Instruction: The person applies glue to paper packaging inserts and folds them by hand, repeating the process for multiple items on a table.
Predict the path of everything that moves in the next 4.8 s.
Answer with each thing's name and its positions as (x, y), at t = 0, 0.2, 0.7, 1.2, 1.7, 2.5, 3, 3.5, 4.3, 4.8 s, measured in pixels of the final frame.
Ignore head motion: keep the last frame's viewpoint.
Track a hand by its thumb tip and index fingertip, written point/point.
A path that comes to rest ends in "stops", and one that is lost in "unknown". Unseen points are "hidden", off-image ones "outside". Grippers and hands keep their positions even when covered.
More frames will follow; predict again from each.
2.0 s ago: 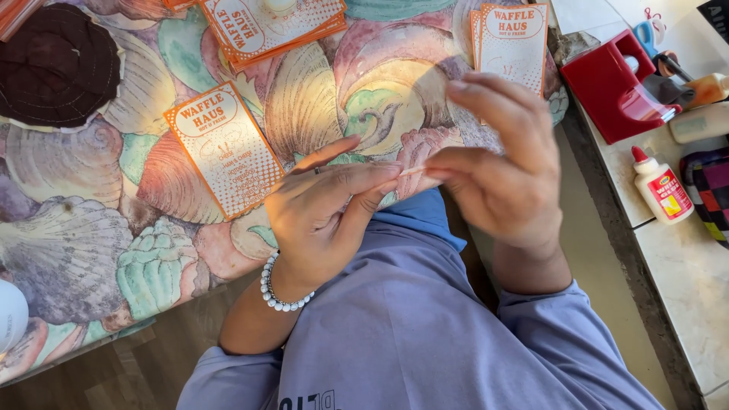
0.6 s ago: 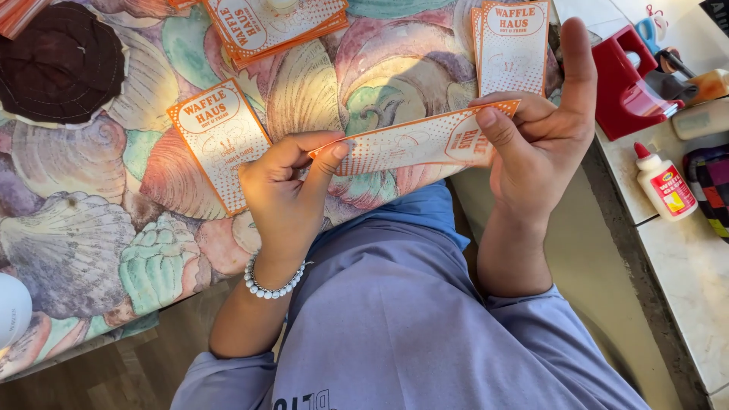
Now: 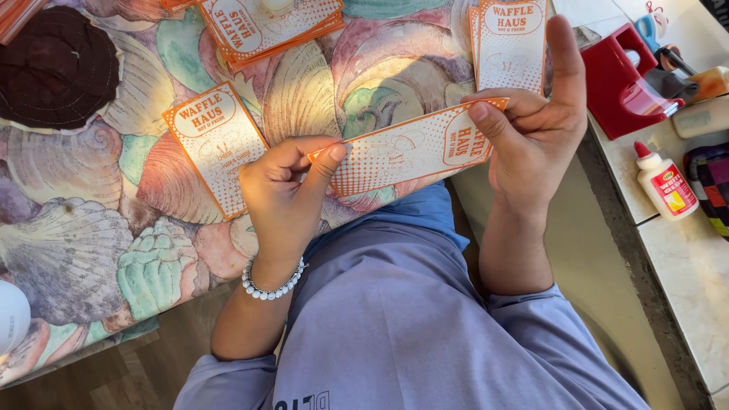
orange and white Waffle Haus paper sleeve: (410, 148) (402, 146) (377, 126) (351, 132) (364, 126) (508, 60) (500, 50) stops
orange and white Waffle Haus paper sleeve: (216, 148) (216, 148) (216, 148) (216, 148) (216, 148) (216, 148) (216, 148) (230, 140) (220, 133) (283, 99)
left hand: (339, 146)/(336, 145) (336, 143)/(334, 142) (345, 168)/(344, 132) (369, 179)/(337, 133) (365, 181)/(339, 133) (327, 185)/(281, 148) (247, 157)/(135, 122) (256, 190)/(180, 156) (256, 191)/(195, 165) (274, 167)/(247, 135)
right hand: (472, 101)/(561, 30) (466, 97)/(547, 26) (418, 87)/(418, 70) (355, 148)/(344, 119) (431, 107)/(423, 86) (520, 101)/(565, 41) (517, 69)/(555, 32) (268, 201)/(267, 144) (268, 157)/(265, 119) (334, 106)/(339, 106)

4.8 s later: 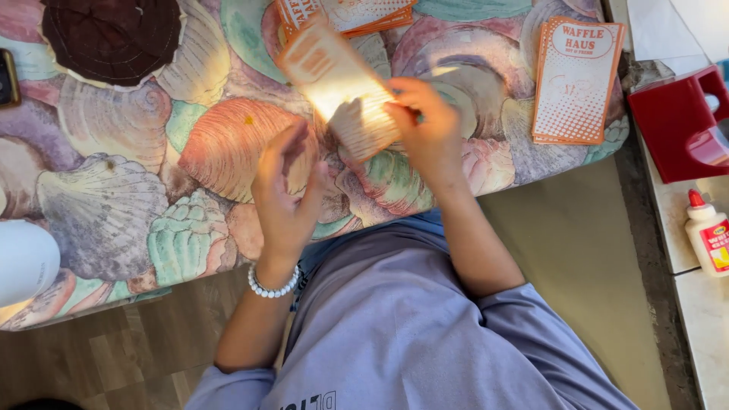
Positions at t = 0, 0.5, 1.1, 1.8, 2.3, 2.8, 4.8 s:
orange and white Waffle Haus paper sleeve: (342, 91) (441, 79) (436, 98) (433, 92) (433, 86) (432, 90) (439, 94)
left hand: (325, 160)/(303, 124) (418, 81)/(430, 91) (380, 149)/(383, 128) (390, 159)/(381, 126) (390, 154)/(381, 124) (385, 139)/(380, 123) (392, 165)/(404, 105)
right hand: (389, 106)/(395, 107) (471, 97)/(509, 71) (722, 96)/(692, 66) unknown

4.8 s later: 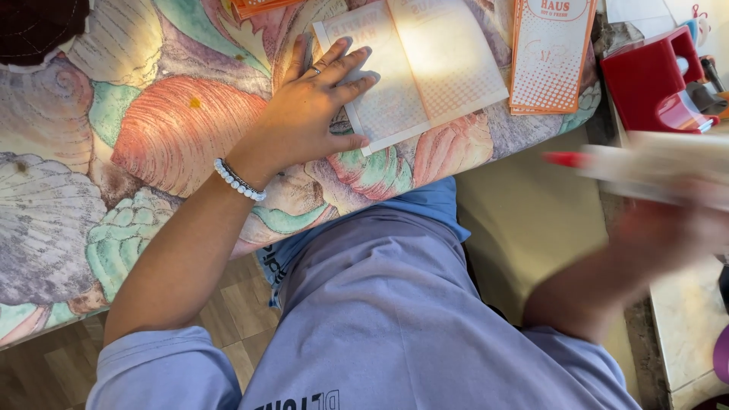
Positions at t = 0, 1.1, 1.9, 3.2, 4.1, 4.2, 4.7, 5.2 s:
orange and white Waffle Haus paper sleeve: (410, 66) (381, 84) (414, 75) (409, 74) (409, 74) (409, 75) (407, 75) (392, 75)
white glue bottle with red nozzle: hidden (464, 122) (448, 147) (430, 151) (469, 125) (448, 142) (479, 119) (532, 104)
left hand: (364, 148)/(373, 80) (369, 149)/(373, 83) (380, 118)/(422, 92) (366, 151)/(408, 105) (366, 148)/(408, 105) (368, 150)/(408, 106) (365, 150)/(407, 106) (400, 155)/(404, 96)

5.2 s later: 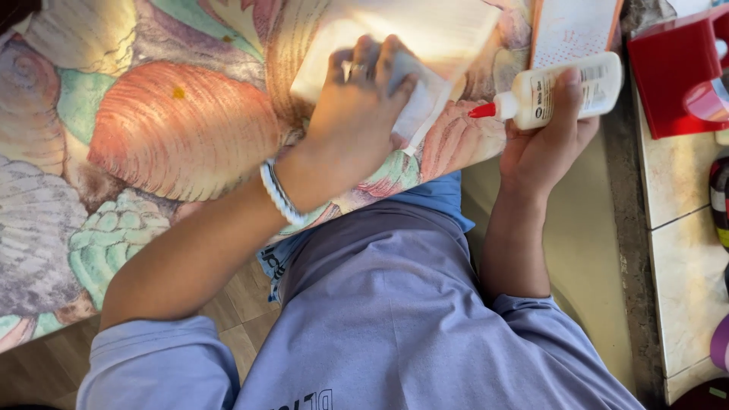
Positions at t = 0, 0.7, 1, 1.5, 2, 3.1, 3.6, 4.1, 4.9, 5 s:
white glue bottle with red nozzle: (560, 91) (550, 87) (550, 82) (498, 134) (450, 141) (463, 138) (488, 125) (518, 111) (611, 83) (661, 93)
left hand: (406, 142)/(412, 76) (349, 128)/(402, 93) (378, 127)/(404, 92) (375, 140)/(393, 100) (375, 146)/(392, 98) (374, 148)/(395, 99) (375, 146)/(396, 97) (375, 145)/(395, 97) (377, 144)/(392, 106) (385, 121)/(379, 96)
right hand: (572, 75)/(571, 60) (591, 65)/(540, 79) (578, 66)/(530, 68) (475, 124)/(502, 114) (422, 136)/(456, 120) (446, 127)/(482, 113) (473, 110)/(512, 105) (503, 95)/(541, 92) (596, 69)/(638, 69) (647, 87)/(706, 69)

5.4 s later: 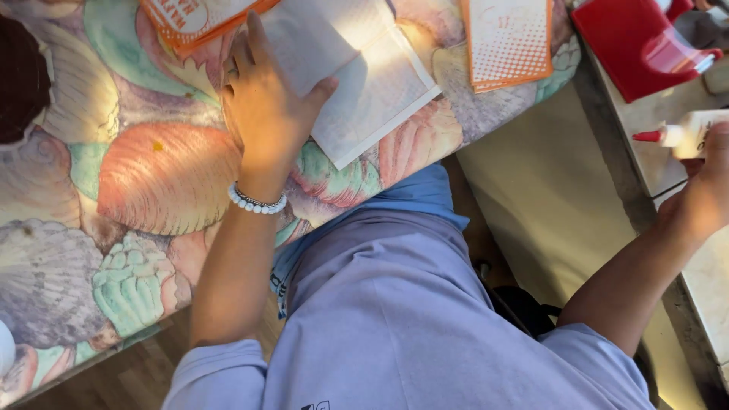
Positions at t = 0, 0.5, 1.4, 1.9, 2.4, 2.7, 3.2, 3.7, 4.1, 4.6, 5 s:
orange and white Waffle Haus paper sleeve: (345, 63) (359, 60) (362, 61) (360, 64) (358, 68) (362, 70) (388, 90) (396, 108) (366, 156) (363, 167) (367, 161)
white glue bottle with red nozzle: (700, 134) (675, 152) (678, 158) (669, 162) stops
left hand: (332, 81)/(248, 16) (346, 71)/outside (380, 60)/outside unknown
right hand: (721, 126)/(718, 126) (704, 141)/outside (706, 147)/outside (632, 103)/(660, 100) (380, 16)/outside (416, 39)/(405, 18) (501, 99)/(489, 70) (510, 98)/(525, 61) (425, 150)/(468, 39) (391, 135)/(461, 45) (401, 125)/(470, 45)

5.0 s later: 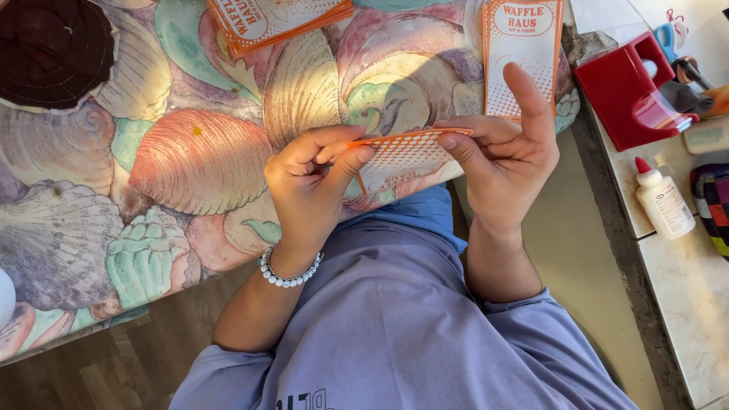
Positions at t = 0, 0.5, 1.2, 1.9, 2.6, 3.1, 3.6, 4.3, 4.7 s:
orange and white Waffle Haus paper sleeve: (408, 157) (404, 173) (402, 172) (387, 146) (405, 149) (409, 156) (408, 157) (410, 151) (415, 155)
left hand: (368, 148)/(359, 134) (364, 154)/(355, 151) (374, 157)/(376, 153) (317, 142)/(318, 132) (334, 128)/(331, 126) (333, 134)/(332, 132) (331, 135)/(329, 139) (330, 128)/(331, 127) (333, 133)/(335, 129)
right hand: (440, 131)/(512, 69) (441, 138)/(510, 73) (410, 151)/(477, 63) (437, 168)/(504, 51) (482, 137)/(545, 73) (490, 118)/(564, 65) (491, 116)/(578, 58) (488, 108)/(572, 50) (499, 107)/(600, 52)

